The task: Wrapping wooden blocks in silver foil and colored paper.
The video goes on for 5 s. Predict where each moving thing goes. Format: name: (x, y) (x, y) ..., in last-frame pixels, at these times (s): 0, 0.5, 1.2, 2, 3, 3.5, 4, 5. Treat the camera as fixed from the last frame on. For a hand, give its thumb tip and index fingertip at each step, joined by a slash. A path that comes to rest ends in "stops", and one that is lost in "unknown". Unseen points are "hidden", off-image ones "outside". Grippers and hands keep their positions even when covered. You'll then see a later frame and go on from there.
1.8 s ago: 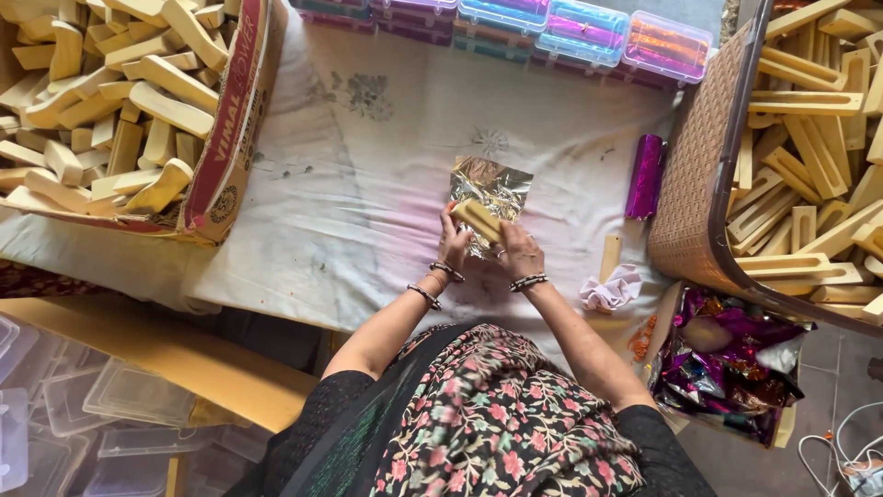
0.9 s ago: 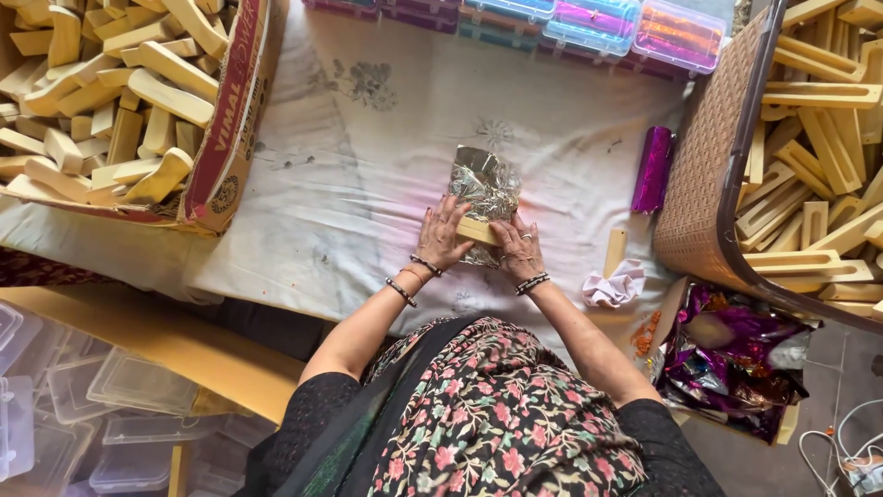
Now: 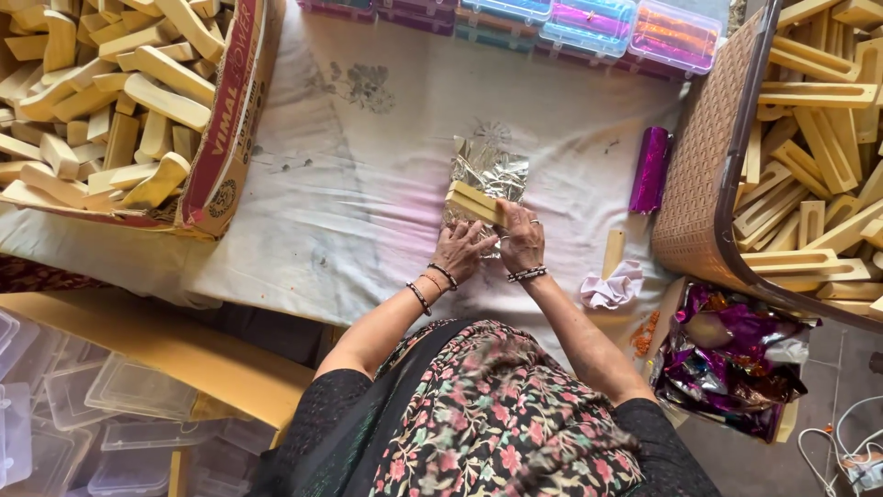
plain wooden block: (475, 203) (471, 224) (477, 228) hidden hidden hidden hidden hidden
left hand: (478, 254)/(494, 236) (465, 245)/(466, 233) (459, 234)/(458, 225) (458, 206)/(455, 203) (458, 219)/(470, 206) (455, 215)/(461, 192) (457, 215)/(458, 193) (463, 198)/(466, 194)
right hand: (503, 227)/(501, 197) (499, 243)/(489, 215) (504, 245)/(496, 224) (512, 208)/(513, 203) (500, 221)/(497, 207) (502, 217)/(504, 196) (503, 220)/(505, 199) (509, 213)/(498, 202)

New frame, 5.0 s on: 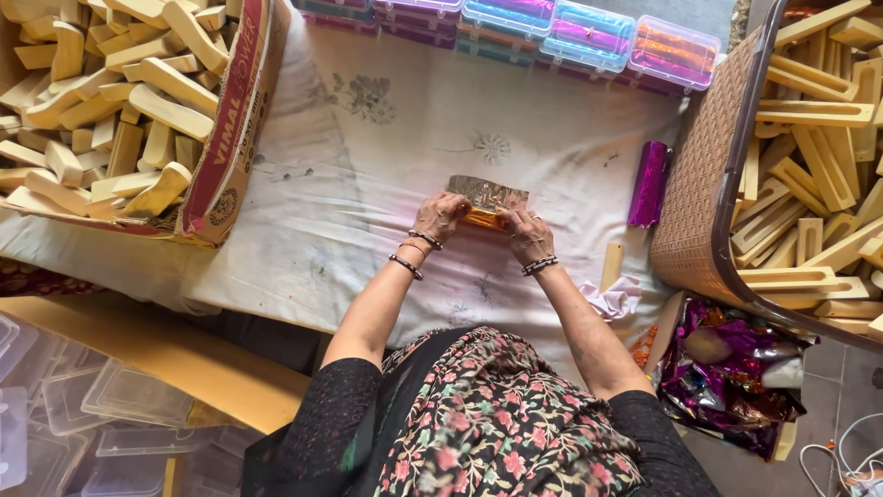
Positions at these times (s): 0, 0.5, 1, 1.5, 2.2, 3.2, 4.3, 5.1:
silver and orange foil sheet: (486, 204) (484, 221) (480, 223) (483, 227) (484, 228) (483, 221) (480, 227) (565, 195)
left hand: (464, 211)/(468, 207) (462, 226)/(469, 211) (463, 220)/(467, 205) (462, 236)/(469, 220) (467, 223)/(468, 215) (467, 213)/(461, 207) (478, 226)/(478, 219) (467, 233)/(464, 224)
right hand: (510, 227)/(499, 215) (508, 240)/(499, 222) (507, 234)/(500, 221) (504, 246)/(499, 229) (511, 239)/(499, 225) (508, 225)/(502, 213) (502, 239)/(493, 224) (565, 224)/(578, 214)

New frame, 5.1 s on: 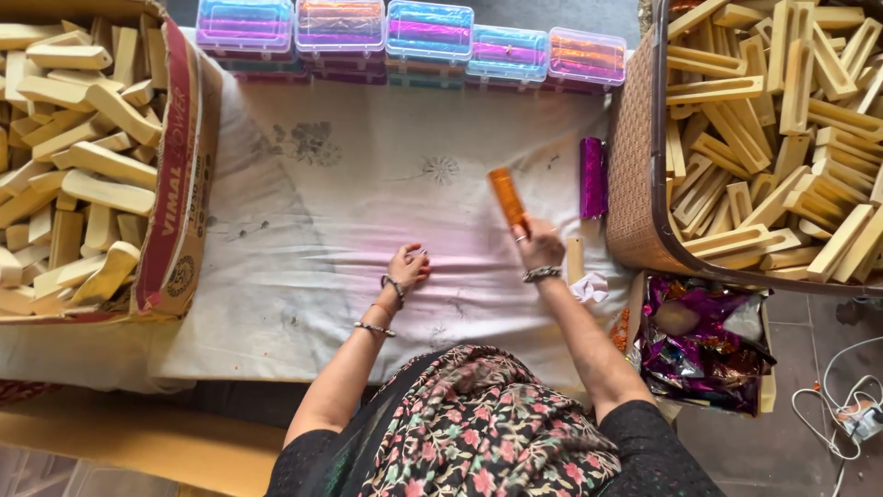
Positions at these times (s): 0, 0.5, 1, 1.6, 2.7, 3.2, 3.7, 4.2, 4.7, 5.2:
silver and orange foil sheet: (508, 200) (572, 165) (576, 169) (574, 179) stops
slotted wooden block: hidden hidden hidden hidden hidden (692, 144) (687, 145) (713, 141) (549, 159) (460, 252)
slotted wooden block: hidden hidden hidden hidden hidden hidden hidden (709, 146) (589, 148) (474, 236)
right hand: (514, 227)/(524, 216) (567, 194)/(581, 187) (568, 195)/(586, 193) (693, 142)/(692, 141) (670, 163)/(692, 158) (679, 160)/(694, 146) (670, 164)/(694, 158) (704, 148)/(711, 151) (602, 177)/(602, 175) (507, 244)/(500, 224)

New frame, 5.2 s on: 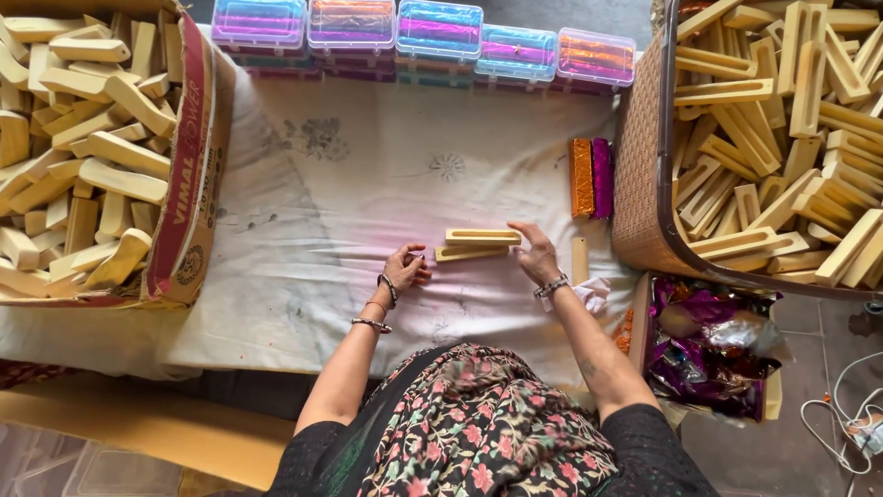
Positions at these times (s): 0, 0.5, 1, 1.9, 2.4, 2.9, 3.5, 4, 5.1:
slotted wooden block: (469, 253) (474, 252) (466, 258) (492, 224) (492, 226) (479, 216) (494, 239) (489, 224) (496, 237)
pale lilac wiping cloth: (586, 295) (561, 311) (575, 280) (494, 234) (442, 256) (502, 222) (499, 246) (518, 224) (530, 223)
left hand: (422, 258)/(424, 248) (454, 264)/(447, 244) (445, 265)/(445, 270) (477, 258)/(473, 241) (467, 241)/(476, 242) (471, 242)/(467, 229) (476, 256)/(479, 253) (472, 248)/(474, 236) (471, 253)/(477, 247)
right hand: (517, 246)/(510, 226) (556, 315)/(569, 290) (581, 284)/(582, 266) (490, 230)/(483, 225) (468, 255)/(467, 240) (519, 217)/(517, 203) (503, 241)/(496, 234) (521, 213)/(507, 217) (536, 214)/(524, 216)

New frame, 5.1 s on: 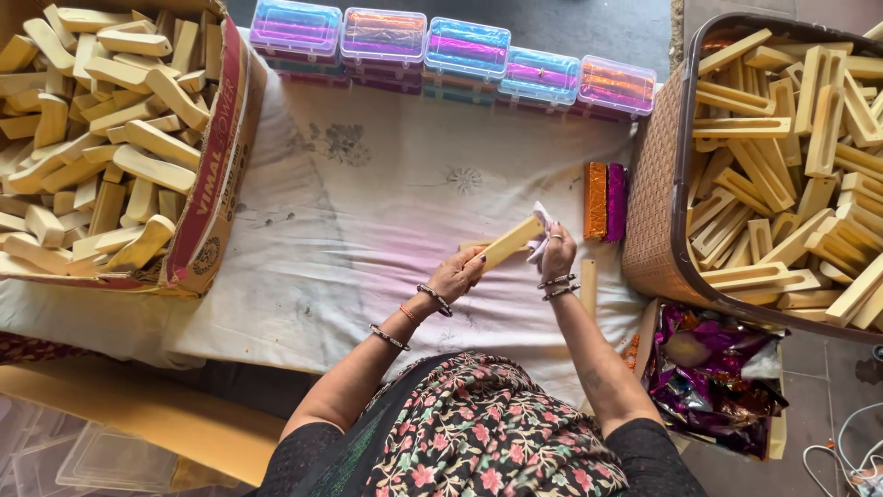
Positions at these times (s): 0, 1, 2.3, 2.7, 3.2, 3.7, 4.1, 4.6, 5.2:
slotted wooden block: (508, 244) (503, 263) (511, 258) (501, 245) (511, 267) (500, 268) (507, 249) (515, 257) (499, 241)
pale lilac wiping cloth: (541, 233) (489, 249) (473, 269) (527, 238) (571, 219) (506, 232) (516, 255) (510, 247) (512, 254)
left hand: (483, 258)/(488, 252) (487, 272)/(487, 278) (488, 283)/(485, 288) (490, 267)/(486, 251) (492, 284)/(492, 270) (490, 271)/(493, 274) (498, 274)/(489, 254) (494, 275)/(492, 270) (489, 268)/(484, 249)
right hand: (548, 225)/(535, 226) (501, 250)/(498, 250) (486, 259)/(483, 259) (533, 236)/(515, 235) (560, 223)/(554, 222) (530, 239)/(523, 238) (516, 244)/(493, 246) (511, 253)/(510, 245) (527, 245)/(507, 245)

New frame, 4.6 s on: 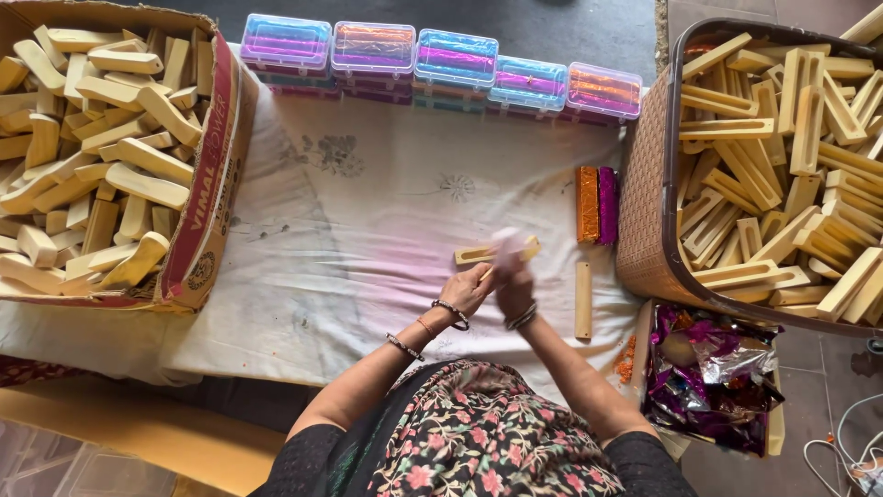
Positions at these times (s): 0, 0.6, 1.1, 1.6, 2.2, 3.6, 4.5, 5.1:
slotted wooden block: (512, 261) (495, 245) (494, 262) (429, 238) (423, 243) stops
slotted wooden block: (486, 254) (486, 254) (486, 254) (486, 254) (495, 251) (494, 249) (506, 264) (506, 266)
pale lilac wiping cloth: (506, 251) (509, 258) (551, 245) (524, 266) (531, 272) (502, 232) (489, 249) (540, 229)
left hand: (492, 279)/(490, 275) (486, 272)/(481, 254) (468, 286)/(465, 271) (415, 255)/(408, 242) (480, 273)/(473, 260) (477, 268)/(483, 280) (497, 285)/(492, 263) (484, 281)/(492, 285)
right hand: (507, 257)/(506, 249) (524, 249)/(504, 249) (566, 229)/(548, 228) (521, 286)/(528, 257) (538, 286)/(536, 264) (514, 254)/(512, 240) (515, 248)/(487, 241) (557, 223)/(552, 219)

